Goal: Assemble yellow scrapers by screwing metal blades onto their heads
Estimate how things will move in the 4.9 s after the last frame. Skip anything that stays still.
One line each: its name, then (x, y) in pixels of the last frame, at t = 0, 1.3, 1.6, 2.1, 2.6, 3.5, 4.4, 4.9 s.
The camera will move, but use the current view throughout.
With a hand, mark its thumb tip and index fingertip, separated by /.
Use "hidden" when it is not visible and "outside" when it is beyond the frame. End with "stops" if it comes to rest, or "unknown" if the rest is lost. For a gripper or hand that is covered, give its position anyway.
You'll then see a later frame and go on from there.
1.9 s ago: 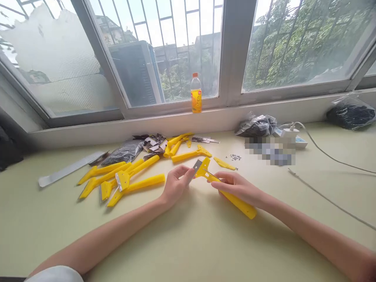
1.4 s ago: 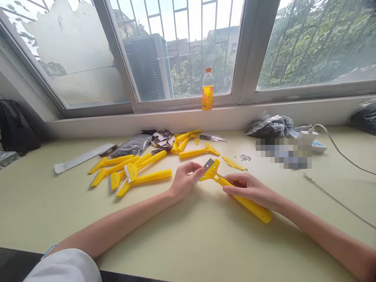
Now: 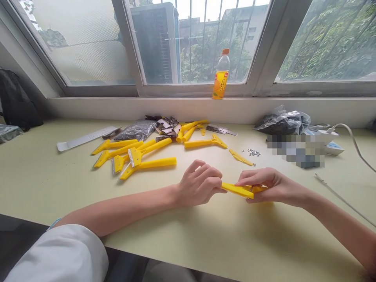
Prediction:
yellow blade cover plate: (241, 158) (241, 158) (241, 158) (241, 158) (241, 158) (241, 158) (243, 148) (264, 150)
small screwdriver: hidden (247, 194) (248, 193) (249, 194) (243, 192) (253, 157) (263, 148) (308, 145)
left hand: (225, 189)/(220, 189) (225, 193)/(216, 195) (224, 191)/(214, 194) (224, 192)/(218, 197) (221, 183)/(231, 178) (223, 171)/(220, 173) stops
right hand: (248, 202)/(234, 192) (245, 200)/(230, 190) (245, 202)/(230, 190) (247, 202)/(231, 190) (244, 199)/(232, 192) (242, 163)/(249, 157) (253, 151)/(257, 153) (271, 145)/(273, 145)

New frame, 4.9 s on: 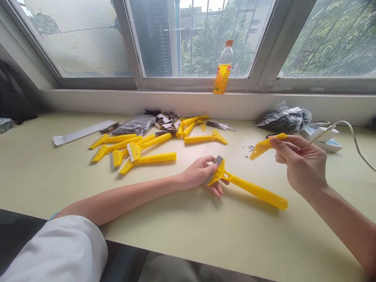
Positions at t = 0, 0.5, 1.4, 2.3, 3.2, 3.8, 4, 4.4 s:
yellow scraper with metal blade: (245, 186) (244, 193) (244, 187) (239, 188) (228, 179) (236, 183) (236, 189) (245, 206)
yellow blade cover plate: (266, 146) (216, 173) (216, 171) (215, 176) (218, 175) (224, 177) hidden hidden
small screwdriver: (311, 142) (231, 195) (256, 156) (235, 170) (237, 184) (243, 194) (253, 198) (258, 229)
left hand: (223, 166)/(221, 168) (226, 168)/(222, 170) (222, 166)/(221, 168) (225, 169)/(222, 170) (226, 172)/(221, 172) (230, 182)/(219, 179) (230, 194)/(223, 193) (222, 209)/(220, 216)
right hand: (273, 141)/(275, 141) (235, 175)/(211, 181) (238, 156)/(241, 161) (223, 171)/(238, 184) (225, 179)/(230, 189) (228, 185)/(242, 192) (232, 193)/(246, 195) (240, 200)/(248, 206)

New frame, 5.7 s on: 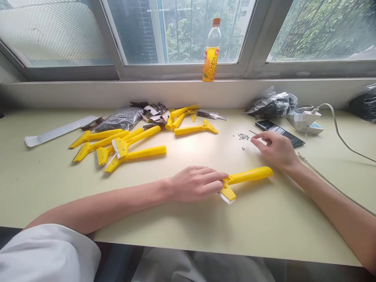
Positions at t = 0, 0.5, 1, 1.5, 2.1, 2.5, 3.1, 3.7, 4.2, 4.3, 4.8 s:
yellow scraper with metal blade: (243, 177) (246, 180) (242, 180) (231, 187) (230, 185) (238, 172) (230, 163) (231, 163) (231, 166) (223, 166) (221, 165)
small screwdriver: (260, 137) (251, 140) (255, 154) (263, 184) (277, 188) (266, 146) (253, 146) (251, 147) (255, 151) (234, 170) (226, 183)
left hand: (218, 187)/(217, 189) (219, 189)/(218, 191) (221, 190)/(219, 190) (217, 187)/(217, 189) (216, 186)/(224, 186) (219, 181)/(224, 178) (218, 160)/(212, 156) (217, 159)/(211, 156) (219, 164)/(213, 159) (219, 165)/(214, 161) (220, 169)/(215, 164)
right hand: (252, 138)/(254, 140) (243, 140)/(240, 140) unknown

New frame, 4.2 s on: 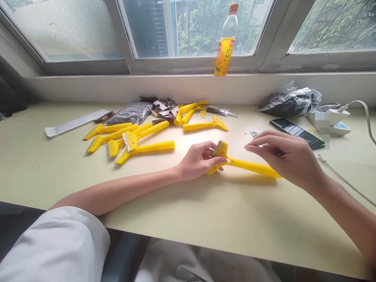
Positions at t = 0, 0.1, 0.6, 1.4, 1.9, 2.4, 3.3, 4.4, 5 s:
yellow scraper with metal blade: (242, 164) (234, 164) (231, 163) (233, 162) (228, 159) (220, 145) (221, 144) (220, 144) (218, 142)
small screwdriver: (270, 150) (246, 168) (236, 182) (242, 169) (244, 173) (234, 146) (237, 147) (238, 157) (237, 151)
left hand: (229, 161)/(222, 157) (229, 163)/(223, 159) (230, 167)/(225, 162) (228, 166)/(222, 163) (229, 168)/(221, 163) (221, 145)/(208, 144) (223, 148)/(208, 147) (220, 149)/(205, 149) (219, 147)/(203, 147)
right hand: (250, 150)/(251, 152) (239, 160)/(237, 162) (236, 164)/(230, 164) (229, 160)/(237, 157) (229, 161)/(226, 160) (242, 146)/(234, 143) (243, 155)/(236, 149) (236, 162)/(251, 170) (240, 157)/(245, 158)

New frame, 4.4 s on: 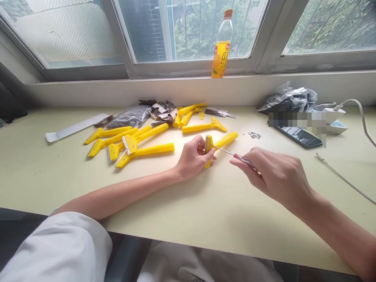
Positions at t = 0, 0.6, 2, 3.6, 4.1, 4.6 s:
right hand: (235, 163)/(250, 170) (239, 157)/(244, 158) (238, 160)/(242, 157) (229, 156)/(230, 159) (231, 154)/(232, 163) (232, 155)/(235, 161)

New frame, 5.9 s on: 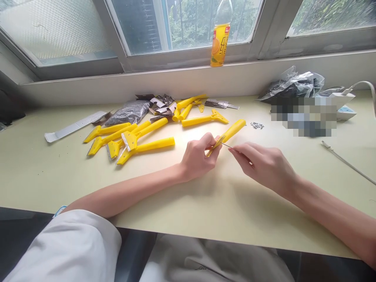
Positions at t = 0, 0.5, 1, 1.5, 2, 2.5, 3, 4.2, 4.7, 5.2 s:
yellow scraper with metal blade: (226, 136) (228, 135) (225, 140) (231, 136) (235, 136) (217, 133) (213, 129) (218, 129) stops
small screwdriver: (239, 154) (233, 153) (230, 149) (235, 151) (241, 154) (245, 144) (239, 145) stops
black smartphone: (301, 123) (301, 123) (301, 123) (301, 123) (301, 123) (301, 123) (301, 123) (291, 107) (291, 106) (291, 112)
left hand: (223, 146)/(210, 151) (223, 150)/(214, 155) (224, 148)/(212, 152) (224, 149)/(215, 156) (217, 149)/(222, 154) (212, 138)/(205, 140) (206, 137)/(206, 131) stops
right hand: (233, 154)/(239, 161) (236, 154)/(244, 163) (236, 153)/(240, 163) (234, 152)/(244, 163) (232, 154)/(235, 161) (241, 147)/(231, 143) (256, 134)/(253, 131) (282, 119)/(309, 106) (282, 120)/(309, 106) (280, 120)/(307, 109)

